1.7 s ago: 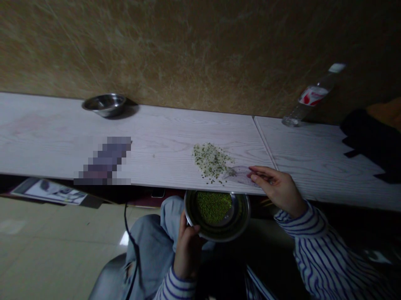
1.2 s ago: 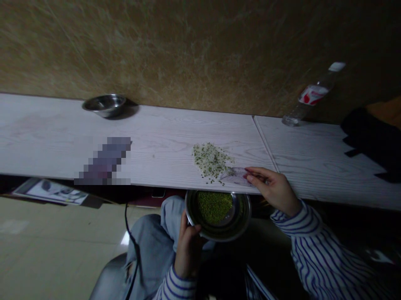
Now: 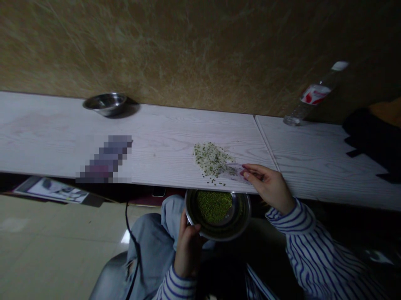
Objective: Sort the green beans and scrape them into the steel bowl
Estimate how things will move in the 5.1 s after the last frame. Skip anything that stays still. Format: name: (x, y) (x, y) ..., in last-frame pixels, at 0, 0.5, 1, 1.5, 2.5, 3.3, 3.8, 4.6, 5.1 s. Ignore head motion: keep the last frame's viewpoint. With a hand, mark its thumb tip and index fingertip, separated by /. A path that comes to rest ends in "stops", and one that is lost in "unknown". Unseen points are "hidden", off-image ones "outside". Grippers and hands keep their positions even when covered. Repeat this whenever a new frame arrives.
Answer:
steel bowl of green beans: (218, 213) (218, 213) (218, 213) (218, 213) (216, 213) (212, 211) (214, 212) (204, 211) (205, 210)
clear plastic scraper: (233, 172) (234, 176) (230, 174) (227, 174) (220, 171) (215, 174) (213, 180) (200, 178) (214, 173)
left hand: (199, 222)/(186, 199) (198, 222)/(189, 199) (200, 222)/(190, 199) (198, 222)/(191, 199) (197, 223)/(187, 199) (193, 223)/(183, 198) (194, 221)/(187, 200) (186, 222)/(176, 199) (187, 222)/(177, 199)
right hand: (243, 173)/(240, 167) (244, 176)/(242, 170) (240, 175)/(238, 169) (239, 175)/(236, 168) (231, 173)/(227, 166) (229, 174)/(224, 168) (226, 180)/(221, 173) (212, 178)/(207, 171) (224, 177)/(221, 169)

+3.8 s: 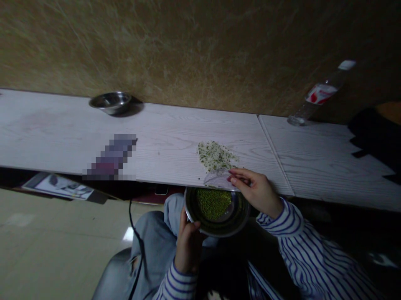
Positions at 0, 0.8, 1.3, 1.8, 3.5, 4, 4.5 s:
steel bowl of green beans: (217, 210) (208, 209) (209, 208) (211, 209) hidden (200, 209) (198, 208)
clear plastic scraper: (217, 179) (204, 176) (218, 172) (218, 162) (232, 160) (214, 165) (207, 182)
left hand: (198, 219)/(190, 198) (190, 220)/(180, 197) stops
right hand: (230, 179)/(225, 172) (216, 176)/(211, 170) (228, 176)/(225, 168) (228, 168)/(224, 161) (243, 165)/(241, 157) (226, 167)/(220, 161) (220, 180)/(214, 176)

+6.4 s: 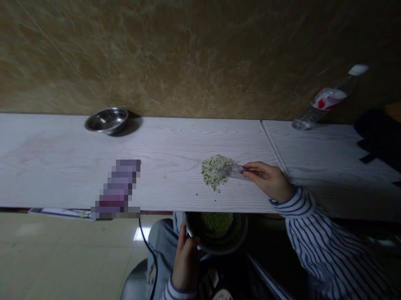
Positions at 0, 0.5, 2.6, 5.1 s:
steel bowl of green beans: (217, 230) (216, 230) hidden (128, 268)
clear plastic scraper: (234, 171) (236, 184) (205, 193) (194, 165)
right hand: (243, 173)/(240, 169) (248, 184)/(244, 180) (215, 196)/(219, 188) (202, 175)/(206, 167)

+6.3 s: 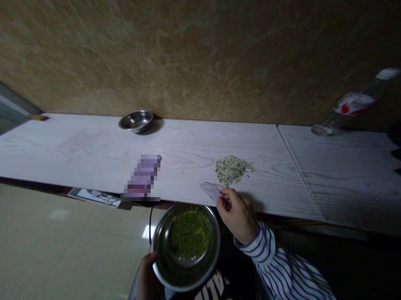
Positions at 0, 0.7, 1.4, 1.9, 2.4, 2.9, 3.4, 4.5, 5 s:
steel bowl of green beans: (187, 245) (214, 236) (220, 234) (221, 233) (224, 232) (222, 232) (217, 232) stops
clear plastic scraper: (212, 192) (235, 179) (227, 158) (225, 167) (230, 176) (231, 171) (198, 170) (217, 200) (229, 181)
pile of mixed green beans and rice: (232, 170) (233, 168) (231, 171) (229, 172) (229, 172) (232, 172) (224, 180) (224, 180) (228, 171)
left hand: (158, 248)/(160, 253) (187, 231)/(190, 232) (191, 229)/(197, 221) (193, 228)/(197, 215) (195, 227)/(198, 212) (195, 228)/(198, 211) (190, 230)/(194, 212) (192, 229)/(197, 211) (193, 228)/(198, 211)
right hand: (221, 197)/(217, 195) (245, 184)/(242, 182) (235, 155)/(230, 154) (232, 162)/(228, 162) (237, 169)/(234, 170) (238, 180)/(239, 176) (211, 167)/(206, 168) (229, 198)/(225, 201) (244, 187)/(236, 185)

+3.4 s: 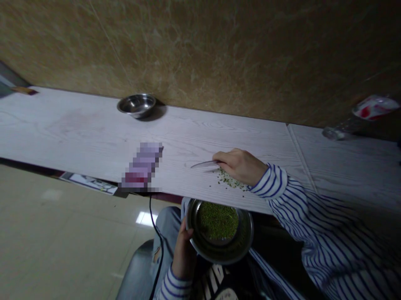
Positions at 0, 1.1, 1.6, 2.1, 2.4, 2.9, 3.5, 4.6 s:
clear plastic scraper: (204, 164) (223, 198) (237, 179) (231, 180) (237, 183) (239, 184) (238, 191) (242, 199)
pile of mixed green beans and rice: (231, 178) (231, 178) (237, 168) stops
right hand: (219, 162)/(212, 163) (237, 198)/(231, 200) (254, 187)/(245, 184) (242, 187)/(233, 184) (253, 191)/(243, 186) (255, 193)/(247, 189) (256, 202)/(248, 196) (261, 211)/(252, 204)

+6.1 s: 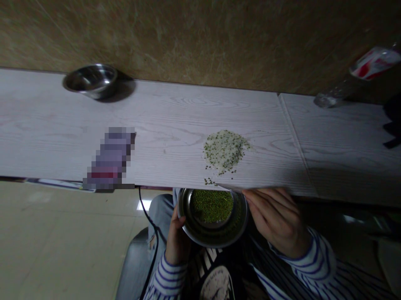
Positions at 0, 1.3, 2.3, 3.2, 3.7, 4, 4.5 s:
clear plastic scraper: (230, 187) (227, 183) (243, 175) (242, 182) (239, 183) (237, 185) (240, 187)
right hand: (252, 201)/(241, 194) (245, 195)/(237, 187) (257, 186)/(250, 178) (260, 196)/(252, 187) (258, 197)/(248, 189) (257, 199)/(248, 191) (257, 201)/(250, 193)

